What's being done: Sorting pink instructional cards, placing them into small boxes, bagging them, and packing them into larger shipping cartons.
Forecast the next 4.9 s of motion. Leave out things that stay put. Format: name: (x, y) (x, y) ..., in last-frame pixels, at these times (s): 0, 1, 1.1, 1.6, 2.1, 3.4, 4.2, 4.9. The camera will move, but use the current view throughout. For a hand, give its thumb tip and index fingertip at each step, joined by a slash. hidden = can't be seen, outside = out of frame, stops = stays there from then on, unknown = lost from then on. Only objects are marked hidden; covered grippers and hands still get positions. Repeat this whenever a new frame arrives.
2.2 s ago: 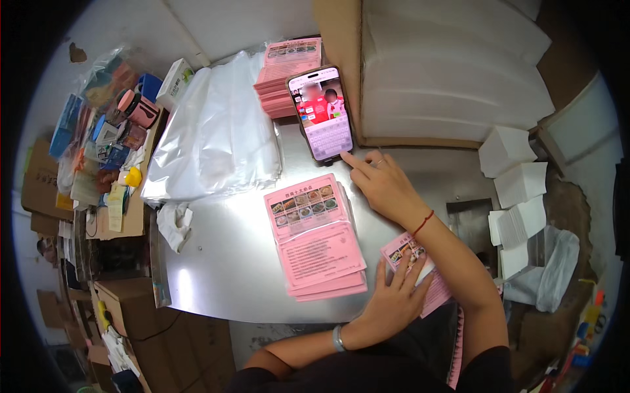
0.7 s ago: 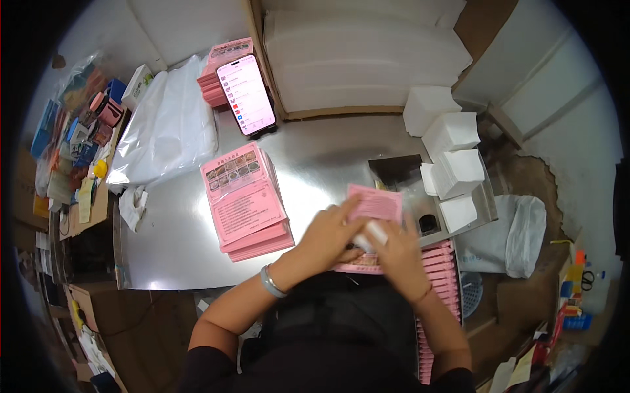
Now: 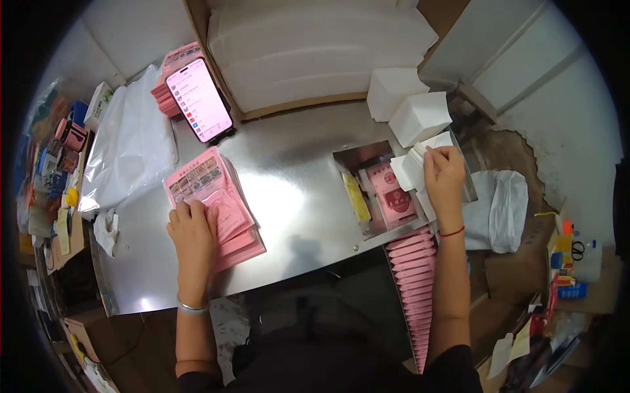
pink printed card sleeve: (208, 196) (339, 223) (340, 224) (340, 224) (329, 224) (342, 194) (397, 203) hidden
pink printed card sleeve: hidden (210, 201) (210, 201) (210, 201) (210, 201) (210, 201) (341, 225) (318, 215)
small bunch of white napkins: hidden (441, 195) (441, 195) (438, 194) (340, 240) hidden hidden hidden
left hand: (213, 209)/(199, 201) (326, 241)/(327, 230) (328, 241)/(327, 229) (328, 243)/(323, 232) (315, 254)/(310, 226) (358, 258)/(381, 227) (343, 257)/(342, 233) (340, 235)/(327, 204)
right hand: (425, 155)/(428, 145) (429, 206)/(443, 189) (419, 204)/(433, 188) (432, 205)/(434, 191) (339, 243)/(329, 231) (342, 218)/(345, 214) (440, 157)/(442, 139) (419, 157)/(423, 147)

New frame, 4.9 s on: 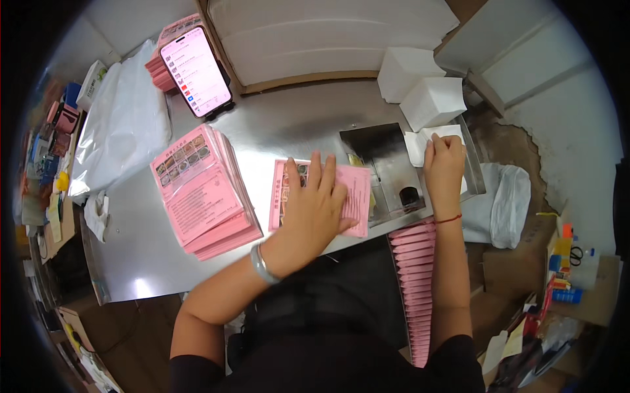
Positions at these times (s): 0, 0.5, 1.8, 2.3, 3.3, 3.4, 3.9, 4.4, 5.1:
pink printed card sleeve: (321, 198) (335, 207) (398, 210) hidden hidden hidden hidden hidden hidden
pink printed card sleeve: (196, 187) (196, 187) (202, 178) (343, 212) (334, 198) (341, 212) (364, 172) (400, 173) hidden
pink printed card sleeve: hidden hidden hidden (202, 183) (202, 183) (202, 183) (202, 183) (314, 189) (328, 200)
small bunch of white napkins: (440, 140) (336, 230) hidden hidden hidden hidden hidden hidden hidden
small bunch of white napkins: hidden hidden (445, 143) (445, 160) hidden hidden hidden hidden hidden
small bunch of white napkins: hidden hidden hidden hidden hidden hidden hidden (442, 163) (333, 200)
left hand: (344, 220)/(331, 187) (315, 238)/(319, 202) (205, 198)/(189, 188) (341, 240)/(341, 215) (328, 234)/(317, 201) (336, 248)/(334, 218) (358, 254)/(377, 220) (327, 220)/(312, 204) (321, 240)/(321, 221)
right hand: (430, 144)/(434, 133) (347, 238)/(336, 219) (428, 148)/(445, 139) (447, 165)/(448, 148) (441, 174)/(442, 158) (448, 177)/(449, 158) (371, 173)/(375, 170) (432, 173)/(437, 161) (394, 190)/(379, 172)

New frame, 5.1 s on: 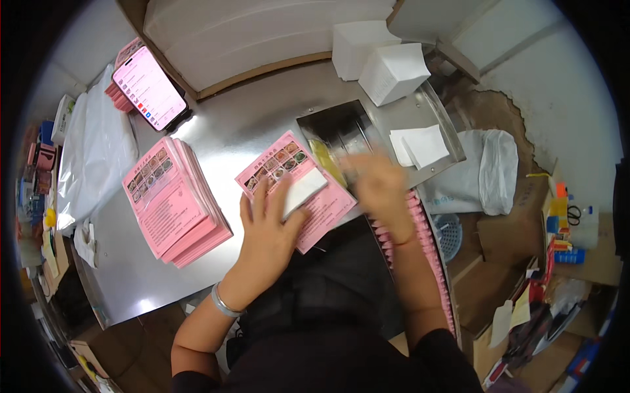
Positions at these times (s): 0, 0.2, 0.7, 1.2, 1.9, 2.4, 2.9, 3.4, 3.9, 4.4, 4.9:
pink printed card sleeve: (296, 192) (296, 189) (318, 209) (334, 154) (376, 168) hidden hidden hidden hidden hidden hidden
pink printed card sleeve: (165, 197) (165, 197) (165, 197) (165, 197) (165, 197) (165, 197) (165, 197) (165, 197) (169, 188) (303, 196) (290, 195)
tall stack of white napkins: (394, 73) (394, 73) (394, 73) (394, 73) (394, 73) (394, 73) (408, 71) (393, 87) (416, 146) (420, 151) (420, 151)
small bunch of white napkins: hidden (423, 146) (463, 143) hidden hidden hidden hidden hidden hidden hidden hidden
thin stack of white napkins: hidden hidden (424, 143) (424, 143) (301, 203) (287, 196) hidden hidden hidden hidden hidden
small bunch of white napkins: hidden hidden hidden hidden hidden hidden hidden hidden (435, 129) (309, 234) (297, 187)
left hand: (297, 233)/(293, 214) (322, 208)/(301, 177) (311, 251)/(310, 213) (335, 245)/(344, 217) (286, 207)/(248, 166) (277, 211)/(234, 173) (313, 212)/(317, 191) (315, 228)/(321, 208) (172, 205)/(152, 194) (293, 231)/(290, 201) (297, 222)/(299, 199)
right hand: (364, 171)/(344, 155) (413, 153)/(418, 141) (438, 152)/(446, 129) (345, 157)/(345, 154) (308, 205)/(319, 182) (289, 206)/(310, 165) (429, 44)/(425, 46) (387, 89)/(402, 62) (422, 146)/(424, 134) (326, 235)/(310, 223) (413, 145)/(418, 127)

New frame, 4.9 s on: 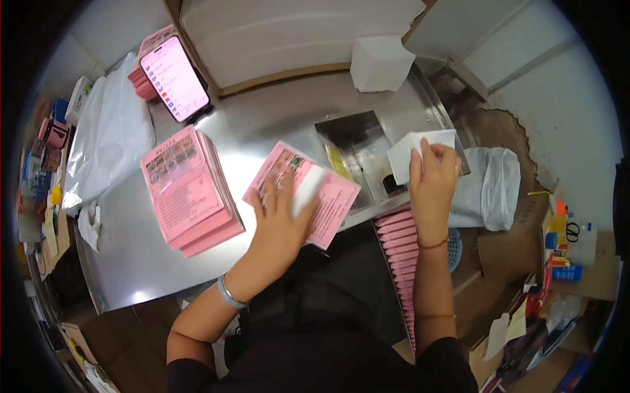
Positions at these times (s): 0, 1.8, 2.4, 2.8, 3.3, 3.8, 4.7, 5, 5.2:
pink printed card sleeve: (302, 196) (378, 165) (378, 165) hidden hidden hidden hidden hidden hidden
pink printed card sleeve: (184, 185) (178, 186) (322, 202) (312, 190) (325, 201) (331, 213) (378, 163) stops
pink printed card sleeve: hidden hidden (180, 187) (180, 187) (180, 187) (180, 187) (263, 176) (324, 209) (316, 198)
small bunch of white napkins: hidden (440, 147) (313, 238) hidden hidden hidden hidden hidden hidden
small bunch of white napkins: hidden hidden hidden (438, 149) (436, 146) (400, 180) hidden hidden hidden
small bunch of white napkins: hidden hidden hidden hidden hidden hidden (433, 150) (386, 181) (316, 203)
left hand: (306, 223)/(310, 201) (190, 194)/(175, 185) (301, 234)/(299, 201) (318, 218)/(310, 187) (311, 226)/(310, 199) (312, 238)/(318, 211) (265, 200)/(253, 189) (312, 237)/(308, 207) (300, 232)/(295, 207)
right hand: (420, 155)/(425, 139) (412, 156)/(416, 149) (326, 243)/(311, 227) (424, 157)/(426, 144) (418, 160)/(423, 145) (391, 196)/(390, 176) (418, 161)/(422, 148) (383, 198)/(377, 176) (318, 216)/(309, 200)

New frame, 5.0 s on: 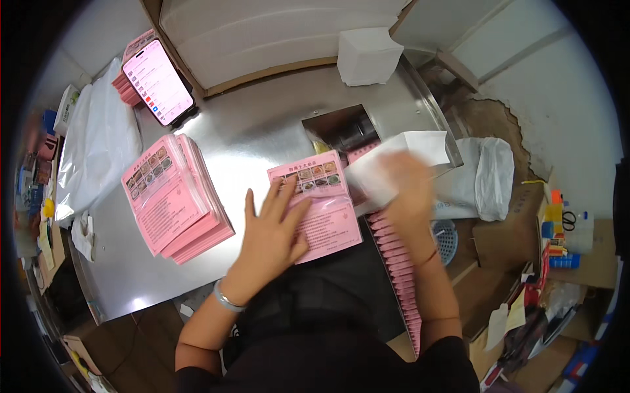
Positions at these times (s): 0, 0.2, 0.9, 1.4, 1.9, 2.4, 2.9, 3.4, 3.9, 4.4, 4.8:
pink printed card sleeve: (315, 206) (306, 196) (324, 202) (335, 154) (375, 158) (375, 158) hidden hidden hidden hidden hidden
pink printed card sleeve: (165, 195) (165, 195) (165, 195) (165, 195) (266, 182) (303, 188) (306, 174) (324, 172) (365, 160) (365, 160) hidden
pink printed card sleeve: hidden hidden hidden hidden (166, 194) (166, 194) (166, 194) (166, 194) (167, 186) (307, 197) (310, 199)
small bunch of white napkins: (377, 175) (306, 201) hidden hidden hidden hidden hidden hidden hidden hidden hidden
small bunch of white napkins: hidden hidden hidden hidden (422, 149) (302, 187) hidden hidden hidden hidden hidden
small bunch of white napkins: hidden hidden hidden hidden hidden hidden hidden hidden (420, 151) (420, 151) (314, 238)
left hand: (305, 236)/(299, 205) (292, 231)/(285, 206) (312, 233)/(302, 198) (321, 239)/(340, 201) (270, 201)/(253, 196) (292, 225)/(287, 202) (311, 209)/(291, 178) (334, 229)/(354, 190) (172, 196)/(159, 195) (323, 224)/(300, 204) (284, 230)/(287, 200)
right hand: (375, 192)/(368, 170) (309, 214)/(299, 198) (419, 158)/(420, 140) (338, 163)/(341, 156) (408, 159)/(411, 144) (303, 206)/(293, 189) (411, 165)/(411, 149) (327, 189)/(316, 175) (400, 158)/(409, 146) (405, 161)/(410, 150) (331, 239)/(317, 224)

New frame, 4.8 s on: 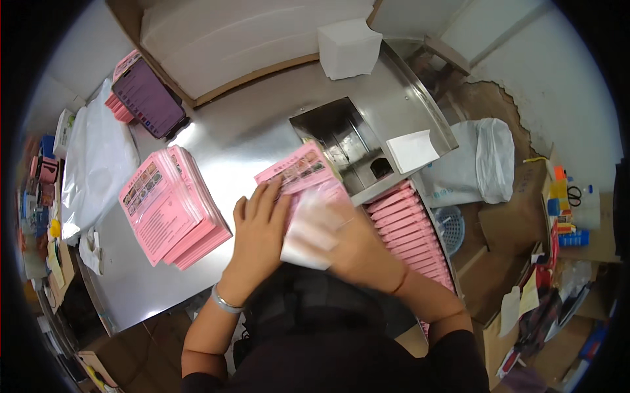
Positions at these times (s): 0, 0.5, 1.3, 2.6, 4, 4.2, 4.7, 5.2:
pink printed card sleeve: (304, 195) (305, 187) (304, 187) (376, 177) hidden hidden hidden hidden
pink printed card sleeve: (160, 207) (160, 207) (160, 207) (160, 207) (294, 183) (302, 184) (317, 195) (335, 154)
tall stack of white napkins: (349, 49) (349, 49) (349, 49) (422, 112) (409, 120) stops
small bunch of white napkins: (311, 233) (311, 184) hidden hidden hidden hidden hidden hidden
small bunch of white napkins: hidden (414, 144) (296, 230) hidden hidden hidden hidden hidden
small bunch of white napkins: hidden hidden hidden hidden hidden (416, 109) (384, 148) hidden
left hand: (283, 229)/(283, 198) (298, 230)/(302, 204) (289, 226)/(289, 189) (236, 197)/(219, 153) (296, 218)/(296, 197) (299, 214)/(293, 184) (311, 228)/(307, 194) (257, 210)/(239, 189)
right hand: (329, 233)/(313, 219) (394, 159)/(396, 144) (323, 222)/(303, 208) (422, 121)/(430, 102) (338, 169)/(323, 151) (403, 128)/(408, 113) (377, 172)/(373, 142) (351, 143)/(355, 139)

